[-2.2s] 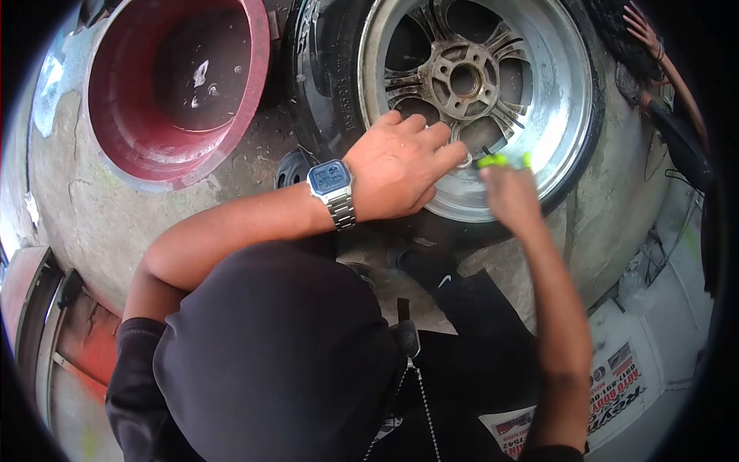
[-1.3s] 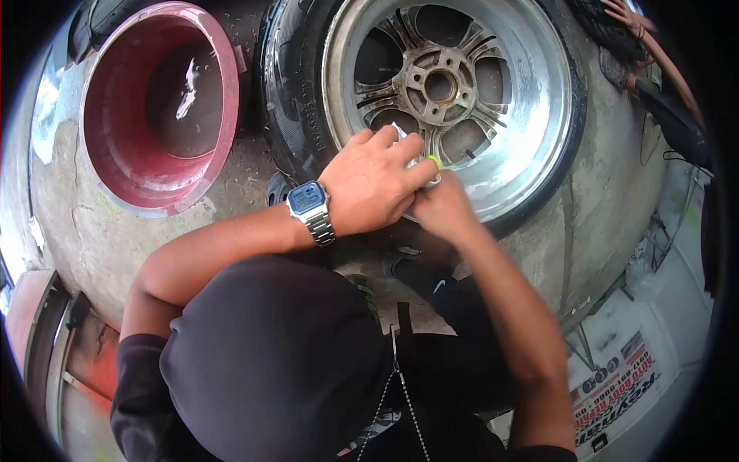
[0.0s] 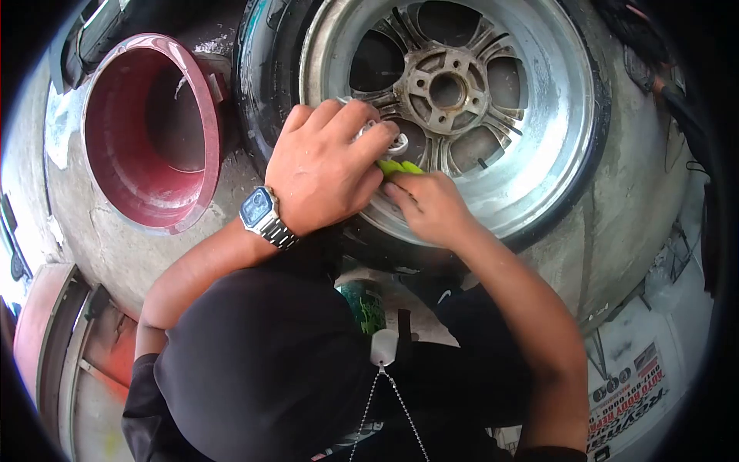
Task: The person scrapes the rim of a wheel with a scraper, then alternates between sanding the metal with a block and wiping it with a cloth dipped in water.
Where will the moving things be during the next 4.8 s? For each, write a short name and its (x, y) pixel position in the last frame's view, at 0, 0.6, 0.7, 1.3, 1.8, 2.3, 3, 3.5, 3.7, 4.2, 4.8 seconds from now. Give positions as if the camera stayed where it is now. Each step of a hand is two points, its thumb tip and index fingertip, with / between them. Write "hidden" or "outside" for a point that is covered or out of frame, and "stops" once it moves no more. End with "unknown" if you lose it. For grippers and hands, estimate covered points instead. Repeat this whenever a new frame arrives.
dark sandpaper piece: (390, 176) (436, 191) (390, 174) (416, 186) (427, 192) (451, 193) (496, 180) (494, 180) (480, 180) (443, 193) (469, 192)
left hand: (361, 163)/(392, 132) (361, 165)/(396, 136) (360, 164)/(395, 134) (361, 165)/(394, 137) (358, 165)/(392, 136) (354, 171)/(391, 139) (354, 166)/(388, 135) (355, 162)/(385, 133) (360, 163)/(381, 135) stops
right hand: (401, 197)/(399, 195) (449, 210)/(446, 211) (408, 196)/(402, 196) (419, 201)/(416, 199) (444, 211)/(445, 211) (461, 212)/(458, 210) (507, 194)/(505, 194) (504, 201)/(495, 188) (472, 202)/(467, 191) (441, 198)/(441, 196) (462, 198)/(463, 194)

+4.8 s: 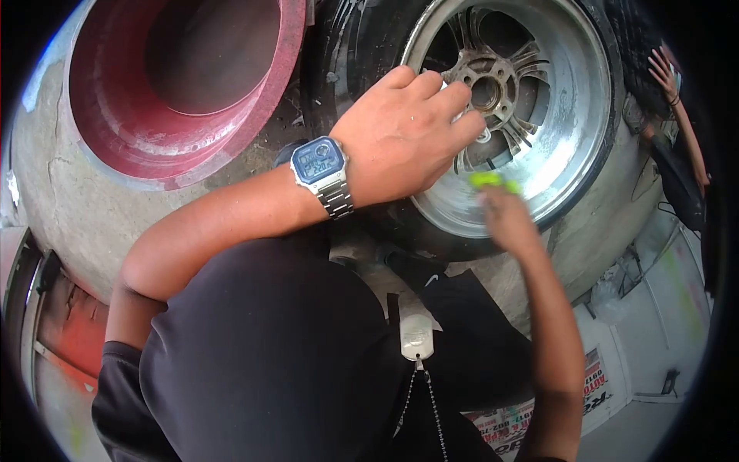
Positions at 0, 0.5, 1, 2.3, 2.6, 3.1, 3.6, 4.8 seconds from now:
dark sandpaper piece: (485, 188) (452, 187) (454, 180) (475, 185) (480, 189) (451, 178) (491, 185) (445, 168)
right hand: (480, 193)/(477, 189) (448, 188)/(446, 186) (444, 189)/(445, 184) (478, 193)/(470, 186) (481, 197)/(473, 187) (432, 174)/(426, 168) (490, 197)/(484, 193) (442, 181)/(435, 172)

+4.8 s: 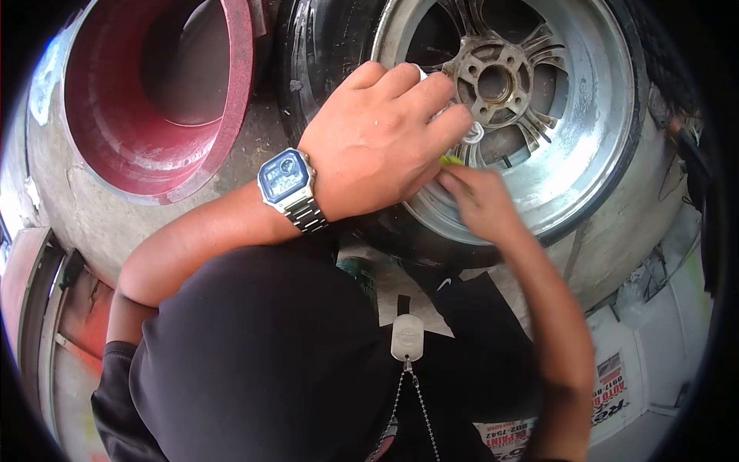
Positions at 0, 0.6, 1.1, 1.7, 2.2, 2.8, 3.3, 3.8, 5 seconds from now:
dark sandpaper piece: (450, 169) (448, 171) (501, 191) (493, 193) (429, 151) (465, 189) (450, 174) (498, 192) (462, 185)
crumpled white cloth: (462, 125) (464, 123) (465, 125) (463, 122) (460, 125) (457, 140) (442, 142) (438, 150) (428, 183)
left hand: (416, 147)/(457, 120) (415, 141)/(456, 119) (414, 142)/(459, 118) (421, 139)/(463, 114) (422, 140)/(458, 114) (423, 153)/(461, 130) (424, 159)/(450, 127) (437, 161)/(444, 132) (437, 188)/(437, 160)
right hand: (447, 183)/(441, 173) (445, 188)/(445, 181) (504, 204)/(496, 194) (497, 203)/(489, 194) (441, 182)/(432, 174) (476, 209)/(464, 202) (468, 200)/(452, 188) (512, 209)/(496, 202) (480, 204)/(465, 196)

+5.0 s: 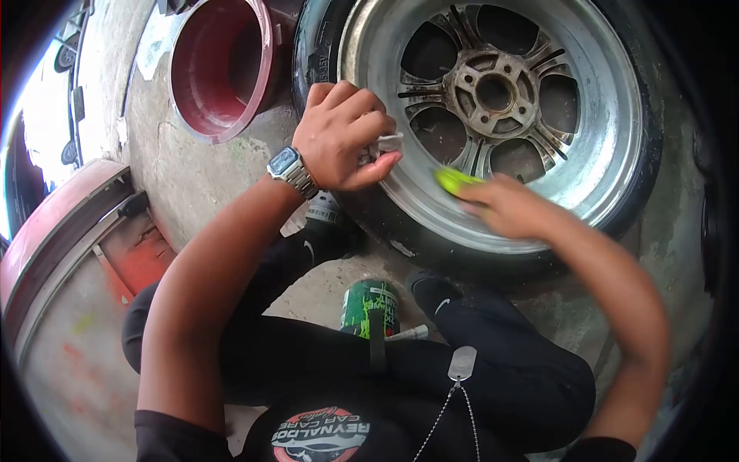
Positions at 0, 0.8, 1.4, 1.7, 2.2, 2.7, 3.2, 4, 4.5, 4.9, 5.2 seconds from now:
dark sandpaper piece: (451, 184) (450, 194) (499, 208) (492, 202) (464, 189) (419, 187) (503, 228) (504, 224) (422, 181) (416, 173) (448, 201)
right hand: (468, 204)/(456, 197) (494, 215)/(462, 203) (523, 225)/(510, 218) (509, 217)/(501, 210) (477, 209)/(471, 202) (451, 226)/(430, 209) (525, 255)/(516, 245) (521, 250)/(507, 242) (454, 217)/(445, 207) (446, 212)/(434, 197) (471, 229)/(465, 212)

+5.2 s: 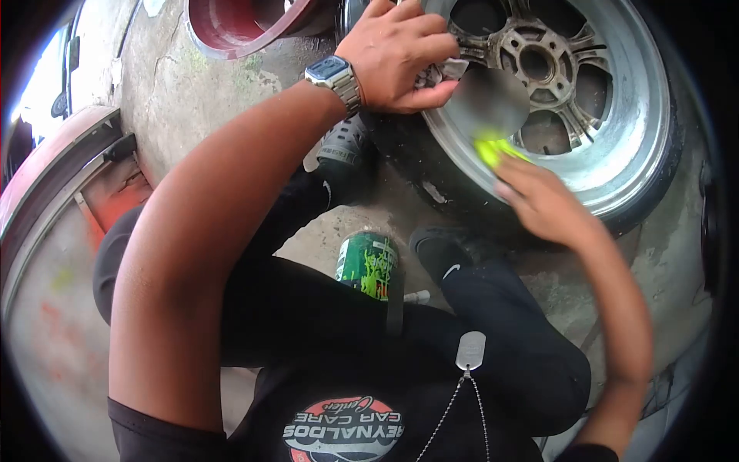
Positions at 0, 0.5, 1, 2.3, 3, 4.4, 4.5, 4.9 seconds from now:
dark sandpaper piece: (490, 151) (475, 135) (541, 181) (484, 125) (527, 165) (585, 158) (585, 160) (570, 168)
right hand: (511, 182)/(504, 166) (489, 171)/(485, 158) (547, 204)/(545, 197) (493, 152)/(487, 144) (543, 183)/(538, 186) (584, 180)/(582, 162) (588, 177)/(584, 163) (569, 185)/(567, 185)

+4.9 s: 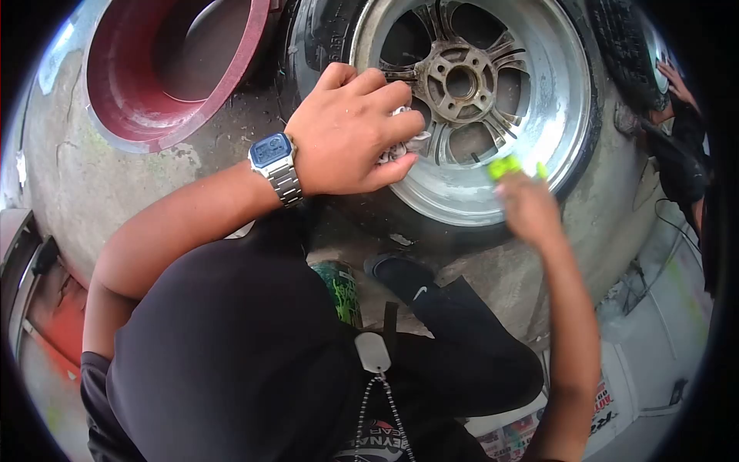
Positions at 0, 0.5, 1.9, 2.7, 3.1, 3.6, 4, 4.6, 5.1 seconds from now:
dark sandpaper piece: (503, 173) (501, 169) (453, 211) (469, 275) (484, 309) (499, 322) (507, 226) (364, 276) (493, 244)
crumpled white cloth: (403, 143) (399, 142) (399, 191) hidden hidden (313, 226) (288, 237) (253, 253) (351, 204)
left hand: (407, 158)/(403, 131) (403, 159)/(397, 131) (448, 196)/(461, 186) (485, 229)/(497, 227) (469, 267)/(510, 267) (341, 199)/(354, 185) (224, 170)/(223, 164) (317, 224)/(356, 166) (403, 232)/(421, 186)
right hand: (506, 189)/(503, 187) (499, 186)/(496, 186) (436, 236)/(441, 210) (527, 293)/(496, 238) (544, 335)/(520, 277) (517, 366)/(507, 319) (526, 251)/(526, 224) (384, 314)/(376, 291) (512, 259)/(508, 258)

